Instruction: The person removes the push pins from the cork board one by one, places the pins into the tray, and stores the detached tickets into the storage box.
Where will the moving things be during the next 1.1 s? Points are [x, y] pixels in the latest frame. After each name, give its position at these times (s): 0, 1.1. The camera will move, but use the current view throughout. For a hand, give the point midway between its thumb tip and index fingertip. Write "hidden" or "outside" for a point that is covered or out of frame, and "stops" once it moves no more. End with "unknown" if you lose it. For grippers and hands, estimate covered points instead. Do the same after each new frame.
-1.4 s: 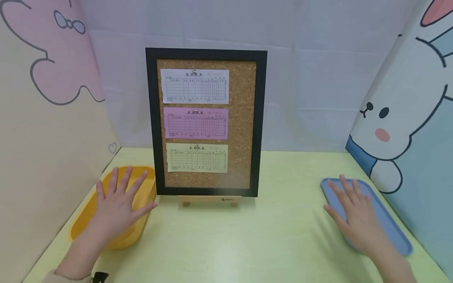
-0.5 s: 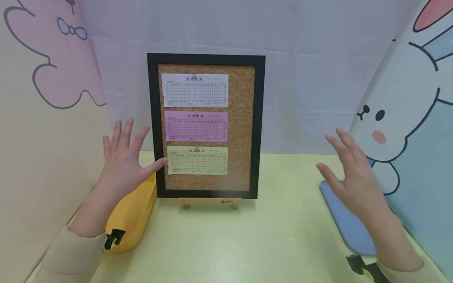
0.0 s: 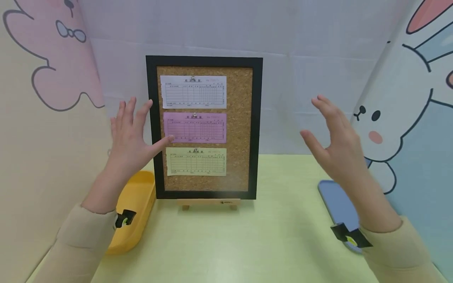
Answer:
left hand: [160, 120] [165, 87]
right hand: [308, 118] [236, 73]

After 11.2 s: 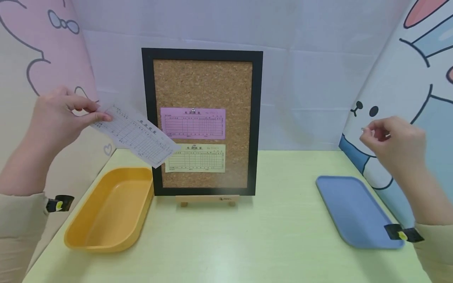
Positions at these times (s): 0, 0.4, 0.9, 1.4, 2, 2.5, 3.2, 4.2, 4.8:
white paper ticket: [136, 134] [131, 150] [123, 168] [116, 188] [121, 201] [127, 206] [125, 213] stops
small silver push pin: [363, 129] [362, 145] [360, 158] [354, 171] [345, 185] [340, 195] [341, 203] stops
left hand: [103, 116] [101, 132] [105, 149] [110, 164] [114, 179] [120, 186] [129, 190] [133, 174] [135, 144]
right hand: [369, 130] [367, 147] [363, 162] [358, 174] [346, 186] [342, 196] [342, 204] [343, 201] [342, 178]

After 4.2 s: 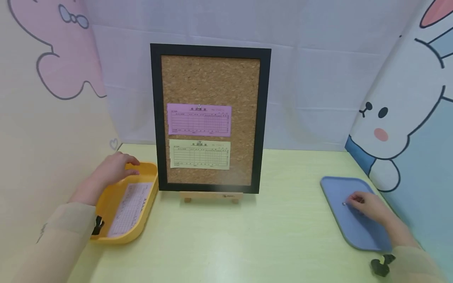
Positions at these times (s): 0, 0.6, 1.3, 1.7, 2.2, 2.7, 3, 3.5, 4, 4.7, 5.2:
left hand: [138, 170] [141, 140] [155, 124] [165, 120] [172, 115] [173, 114] [174, 114] [175, 115] [177, 118] [177, 125] [174, 119]
right hand: [347, 202] [347, 179] [317, 149] [292, 136] [255, 125] [224, 118] [211, 114] [205, 109] [201, 108] stops

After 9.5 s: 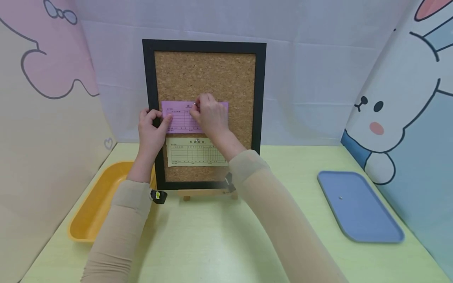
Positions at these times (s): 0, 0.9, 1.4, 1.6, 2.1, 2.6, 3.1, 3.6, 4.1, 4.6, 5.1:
pink paper ticket: [192, 119] [191, 118] [188, 117] [186, 115] [184, 111] [180, 110] [171, 122] [151, 133] [135, 143] [124, 155] [117, 168]
small silver push pin: hidden [193, 103] [208, 105] [217, 104] [245, 98] [275, 99] [309, 104] [330, 115] [344, 126] [350, 138] [353, 150]
left hand: [167, 117] [165, 117] [158, 115] [156, 113] [153, 108] [149, 107] [138, 111] [120, 115] [108, 121] [102, 132] [102, 142]
right hand: [195, 105] [194, 104] [208, 104] [217, 102] [248, 97] [278, 99] [312, 104] [333, 116] [346, 127] [353, 139] [356, 151]

